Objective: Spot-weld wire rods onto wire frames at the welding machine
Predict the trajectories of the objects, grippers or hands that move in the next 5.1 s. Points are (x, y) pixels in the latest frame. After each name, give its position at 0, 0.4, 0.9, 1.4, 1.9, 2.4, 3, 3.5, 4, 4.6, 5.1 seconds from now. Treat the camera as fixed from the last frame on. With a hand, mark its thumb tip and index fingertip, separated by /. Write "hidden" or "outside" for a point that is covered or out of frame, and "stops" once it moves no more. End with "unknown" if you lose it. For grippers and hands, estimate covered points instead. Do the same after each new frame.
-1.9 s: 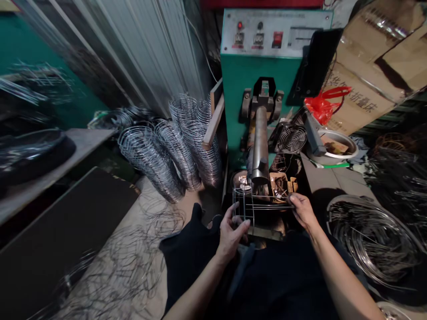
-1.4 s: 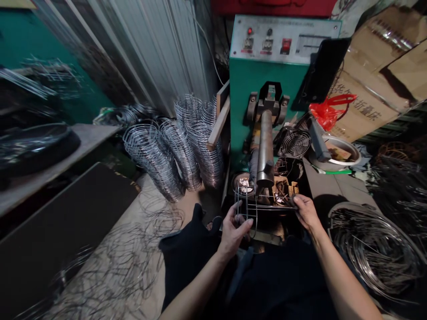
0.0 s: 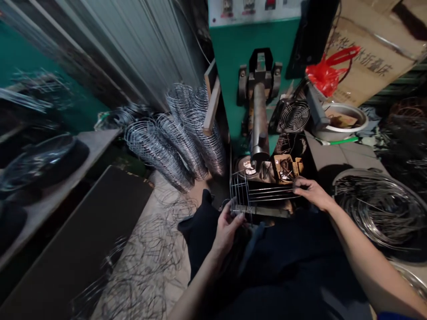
curved wire basket frame: (258, 194) (262, 184) (262, 181) (262, 179) (263, 181) (262, 176) (262, 172) (265, 188) (273, 252) (272, 244) (270, 231)
left hand: (243, 214)/(237, 198) (252, 198)/(240, 183) (253, 196)/(240, 181) (253, 193)/(242, 179) (255, 192)/(243, 178) (254, 188)/(241, 175) (254, 182)/(242, 170) (252, 197)/(243, 187) (242, 230)/(241, 220) (257, 194)/(258, 196) (249, 180)/(249, 185)
right hand: (292, 191)/(299, 194) (287, 175)/(297, 182) (282, 170)/(295, 178) (281, 168)/(293, 175) (289, 176)/(292, 183) (281, 171)/(287, 178) (280, 166)/(287, 174) (300, 184)/(300, 173) (290, 210)/(289, 214) (277, 194)/(276, 193) (272, 180)/(271, 179)

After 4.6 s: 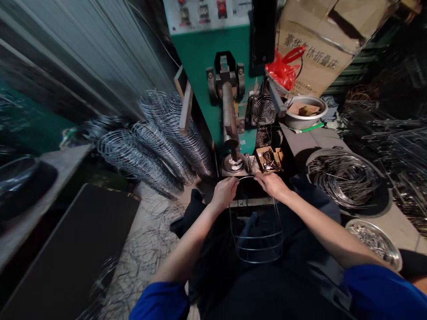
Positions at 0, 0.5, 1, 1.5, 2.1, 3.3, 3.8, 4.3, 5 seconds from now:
curved wire basket frame: (256, 222) (251, 211) (249, 206) (250, 206) (248, 207) (245, 226) (229, 232) (233, 189) (231, 181)
left hand: (237, 182)/(239, 184) (227, 170)/(228, 175) (223, 168)/(226, 171) (223, 167)/(226, 171) (224, 167)/(227, 170) (239, 249)/(225, 231) (232, 255)/(220, 234) (232, 206)/(218, 207) (234, 203)/(222, 206)
right hand: (255, 179)/(255, 179) (248, 166)/(248, 166) (245, 162)/(246, 163) (244, 162)/(246, 163) (251, 174)/(258, 177) unknown

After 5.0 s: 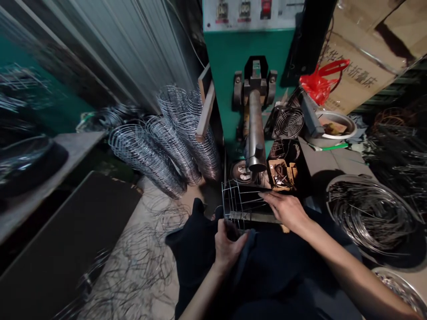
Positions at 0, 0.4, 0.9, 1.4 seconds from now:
curved wire basket frame: (246, 203) (242, 200) (239, 194) (240, 190)
left hand: (247, 230)/(232, 230) (247, 228)/(232, 229) (243, 219)/(229, 221) (242, 215)/(228, 216)
right hand: (271, 201)/(258, 194) (267, 198)/(257, 195) (262, 191)/(253, 188) (265, 185)/(263, 185)

